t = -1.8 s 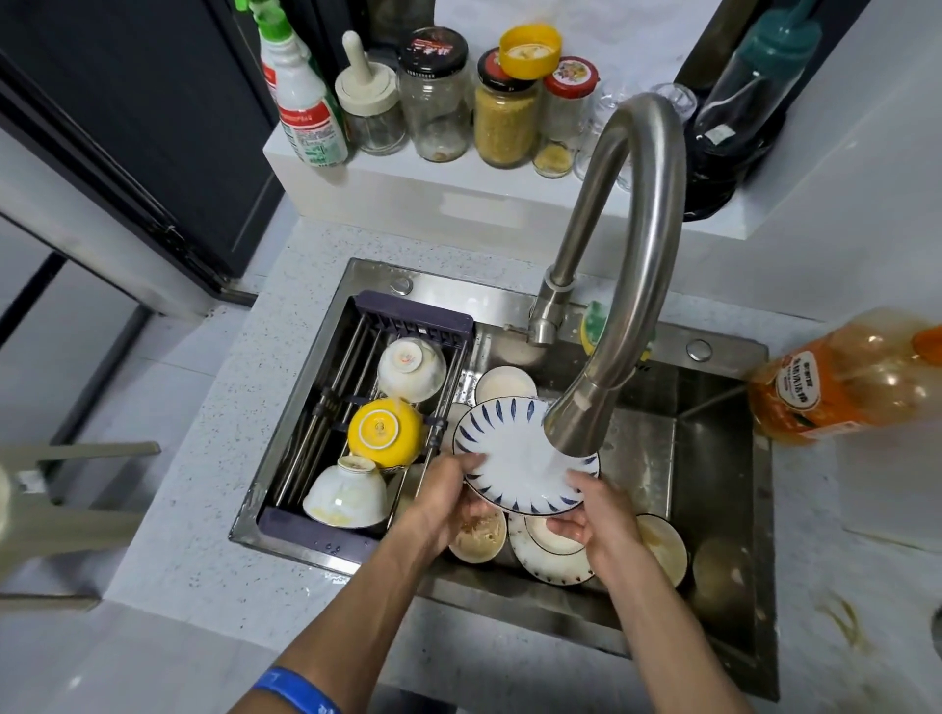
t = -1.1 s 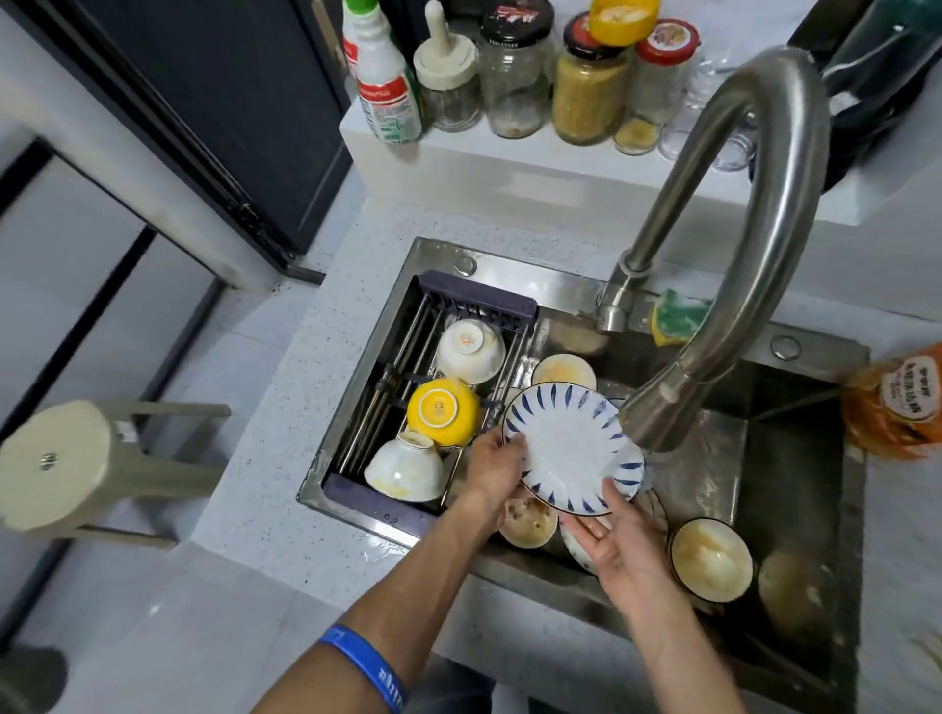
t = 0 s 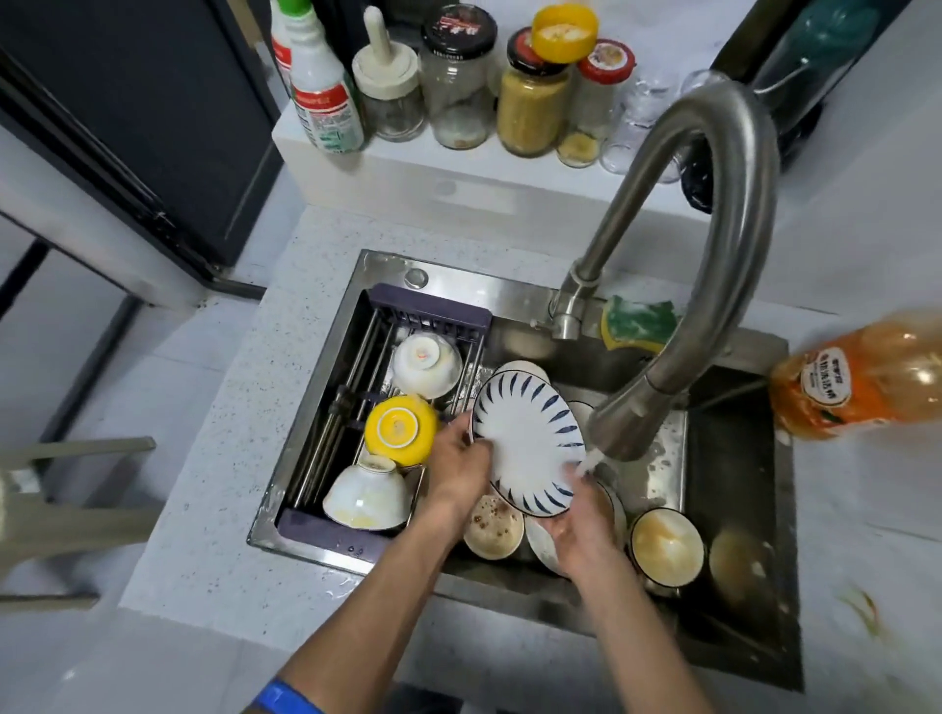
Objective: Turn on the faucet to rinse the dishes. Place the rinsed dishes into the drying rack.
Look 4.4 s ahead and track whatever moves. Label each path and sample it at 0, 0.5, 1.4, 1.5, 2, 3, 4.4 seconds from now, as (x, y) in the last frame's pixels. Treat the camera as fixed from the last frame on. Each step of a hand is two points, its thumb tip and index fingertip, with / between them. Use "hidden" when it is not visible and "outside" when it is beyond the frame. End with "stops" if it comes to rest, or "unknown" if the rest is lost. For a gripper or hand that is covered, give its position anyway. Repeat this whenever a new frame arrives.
white plate with blue petal rim: (528, 442) (571, 442) (574, 464) (577, 459) (566, 458) (374, 379) (460, 442)
white footed bowl with yellow smears: (367, 493) (367, 493) (367, 493) (367, 493) (367, 493) (378, 484) (637, 470)
left hand: (483, 449)/(496, 421) (525, 457)/(532, 445) (523, 470)/(530, 458) (531, 467)/(537, 459) (507, 445)/(526, 439) (321, 385)/(336, 374) (401, 444)/(414, 432)
right hand: (565, 468)/(559, 458) (616, 475)/(633, 441) (627, 484)/(623, 458) (630, 483)/(629, 454) (608, 491)/(603, 481) (384, 505)/(409, 467) (509, 474)/(478, 492)

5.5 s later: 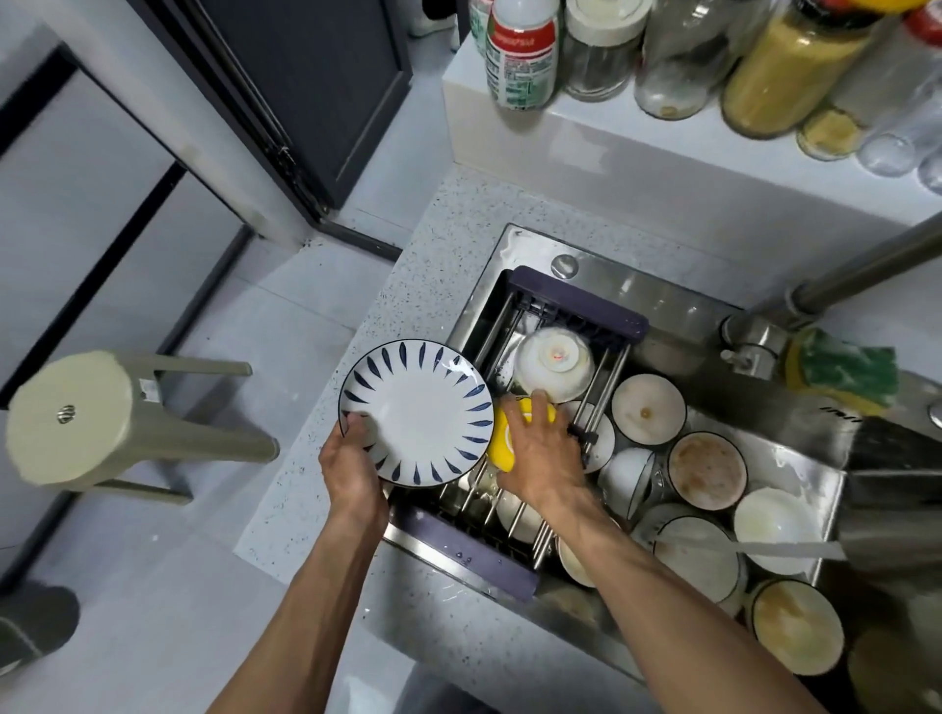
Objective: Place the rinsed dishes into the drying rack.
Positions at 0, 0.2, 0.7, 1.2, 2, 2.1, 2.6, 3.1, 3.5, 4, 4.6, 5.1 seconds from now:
white plate with blue petal rim: (417, 412) (423, 411) (422, 427) (405, 441) (406, 450) (404, 446) (459, 437) (478, 456) (446, 421) (440, 410) (468, 424) (549, 493)
yellow bowl: (518, 430) (525, 430) (522, 441) (507, 446) (493, 467) (488, 469) (701, 569) (711, 574) (711, 591) stops
white footed bowl with orange base mark: (553, 364) (553, 364) (553, 364) (553, 364) (553, 364) (553, 364) (553, 364) (553, 364) (553, 364) (565, 368) (672, 503) (791, 544)
left hand: (365, 420)/(369, 407) (367, 421)/(375, 410) (367, 440)/(376, 435) (354, 456)/(359, 436) (348, 459)/(355, 445) (343, 458)/(352, 442) (400, 455)/(418, 452) (421, 465)/(442, 464) (393, 430)/(406, 421) (387, 415)/(400, 409) (416, 438)/(427, 440) (498, 503)/(511, 488)
right hand: (495, 477)/(507, 398) (495, 466)/(531, 397) (534, 427)/(549, 422) (499, 428)/(551, 425) (480, 449)/(503, 455) (481, 453)/(495, 458) (708, 606)/(715, 593) (689, 591)/(696, 575) (551, 371)/(554, 387) (551, 361)/(578, 385) (633, 530)/(712, 512) (782, 576)/(810, 532)

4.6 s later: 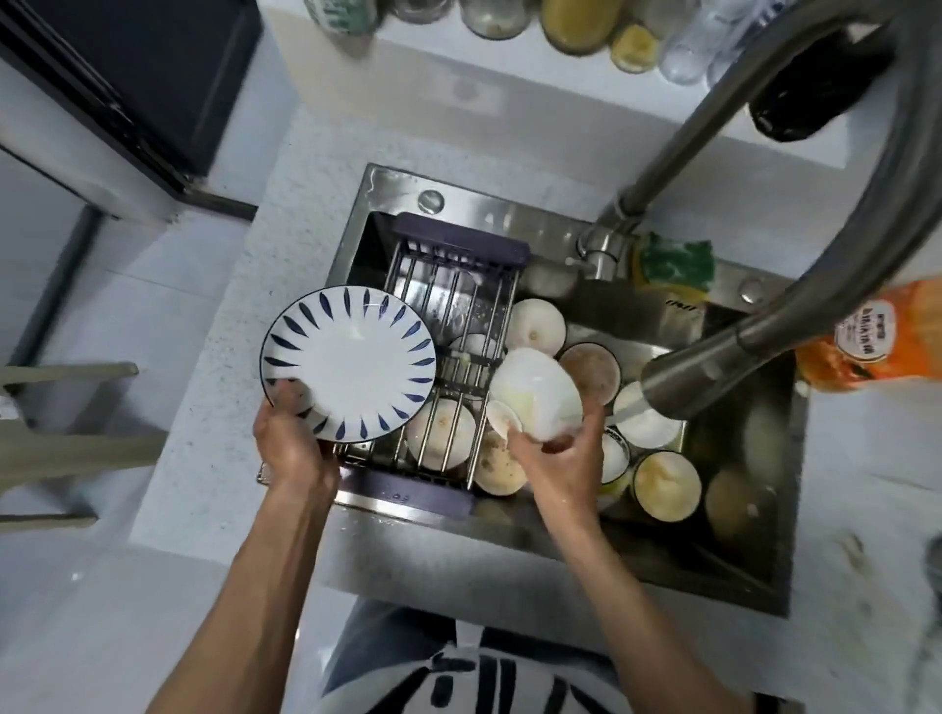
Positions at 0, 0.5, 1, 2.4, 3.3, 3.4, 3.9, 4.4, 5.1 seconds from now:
white plate with blue petal rim: (347, 364) (437, 414) (485, 429) (616, 410) (560, 420) (554, 424) (560, 401) (596, 385) (591, 418)
white footed bowl with orange base mark: (534, 396) (643, 415) (655, 417) stops
left hand: (296, 386)/(306, 384) (389, 431)/(402, 416) (434, 447)/(439, 432) (571, 399)/(576, 400) (512, 425)/(523, 422) (497, 410)/(513, 422) (511, 422)/(517, 413) (561, 358)/(552, 364) (582, 465)/(610, 422)
right hand: (507, 427)/(570, 398) (646, 446)/(663, 406) (615, 443)/(605, 436) (657, 444)/(674, 415) (620, 415)/(608, 420) (613, 425)/(602, 422) (610, 419)/(608, 404) (613, 425)/(609, 414) (587, 416)/(589, 408)

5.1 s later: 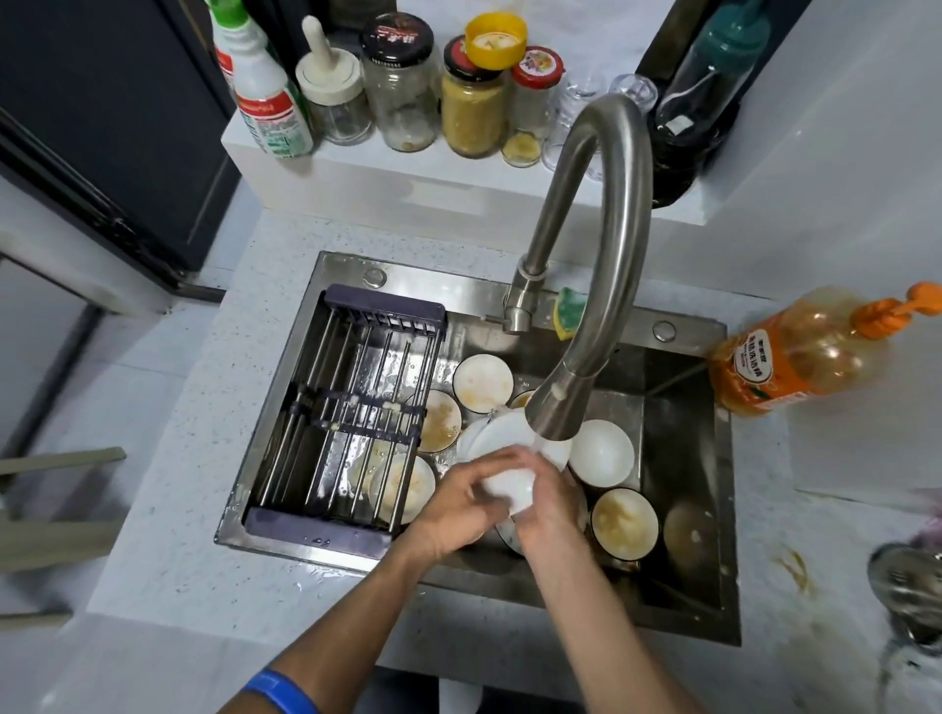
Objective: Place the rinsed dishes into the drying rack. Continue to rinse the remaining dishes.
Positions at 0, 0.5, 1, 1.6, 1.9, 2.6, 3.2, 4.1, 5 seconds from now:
white plate with blue petal rim: (515, 453) (568, 468) (471, 446) (395, 437) (396, 419) (345, 391) (335, 338) (318, 344) (323, 355)
left hand: (506, 497)/(529, 455) (528, 410)/(523, 424) (448, 429)/(441, 415) (374, 440)/(364, 424) (395, 454)/(400, 436) (287, 393)/(291, 372) (293, 353)/(299, 312) (306, 356)/(267, 320) (483, 495)/(491, 488)
right hand: (512, 453)/(519, 446) (580, 481)/(579, 461) (509, 447)/(507, 447) (490, 445)/(483, 443) (442, 403)/(435, 406) (397, 426)/(399, 416) (403, 454)/(403, 434) (406, 460)/(405, 444) (532, 527)/(526, 509)

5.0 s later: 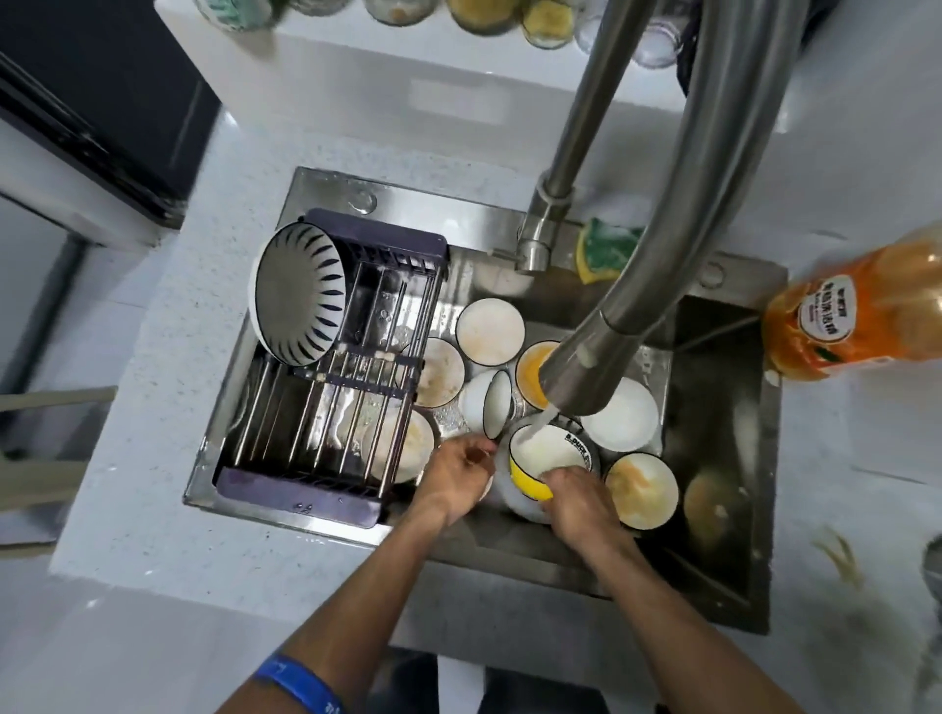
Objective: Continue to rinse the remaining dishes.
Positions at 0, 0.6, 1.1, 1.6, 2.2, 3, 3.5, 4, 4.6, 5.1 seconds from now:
yellow bowl: (546, 461) (554, 432) (549, 423) (525, 416) (552, 434) (551, 427) (526, 423) (553, 420) (527, 410) (576, 440)
left hand: (486, 461)/(496, 453) (535, 404)/(528, 392) (488, 382)/(526, 397) (487, 396)/(508, 394) (536, 371)/(542, 379) (571, 403)/(544, 388) (545, 421)/(540, 404) (512, 458)/(524, 417) (517, 409)/(516, 369) (585, 393)/(566, 386)
right hand: (540, 496)/(534, 475) (525, 437)/(530, 423) (545, 465)/(526, 455) (507, 449)/(510, 448) (547, 430)/(537, 407) (568, 406)/(568, 415) (538, 415)/(510, 426) (546, 482)/(561, 480) (520, 436)/(511, 429) (558, 429)/(540, 420)

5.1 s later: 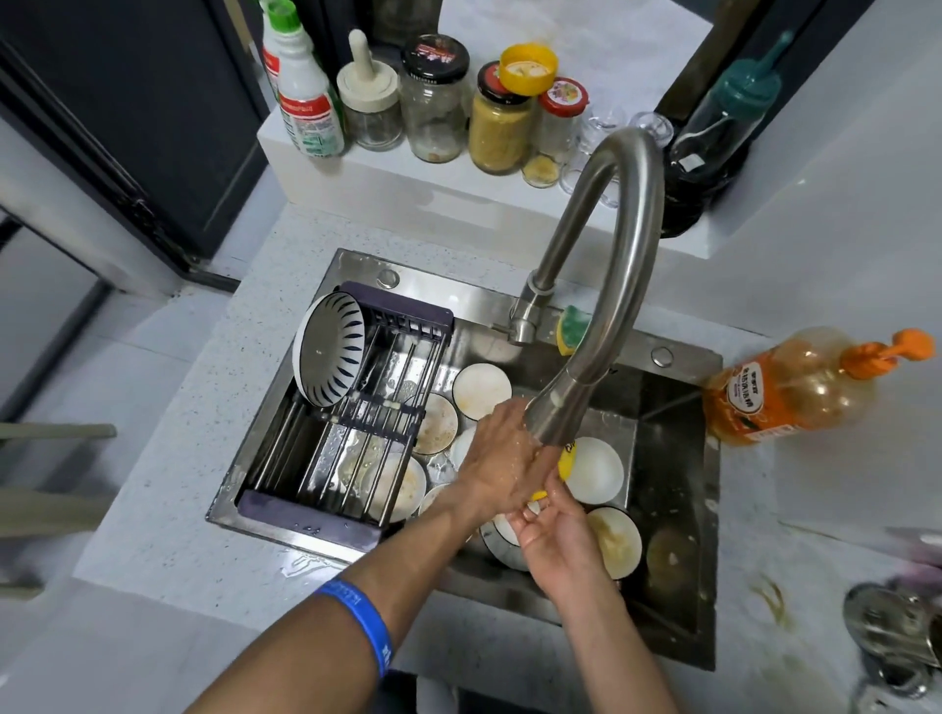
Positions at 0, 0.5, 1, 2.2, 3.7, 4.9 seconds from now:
yellow bowl: (551, 471) (513, 458) (368, 438) (353, 463) stops
small dark-rimmed bowl with striped outside: hidden hidden hidden (524, 507) (513, 454) (516, 453)
left hand: (558, 435)/(544, 430) (542, 436)/(507, 411) (401, 455)/(353, 403) (463, 488)/(472, 474) (464, 452)/(470, 442) (524, 447)/(485, 432)
right hand: (536, 462)/(523, 456) (517, 471)/(512, 466) (481, 476)/(480, 473) (541, 535)/(532, 528) (499, 497)/(507, 497) (497, 481)/(495, 477)

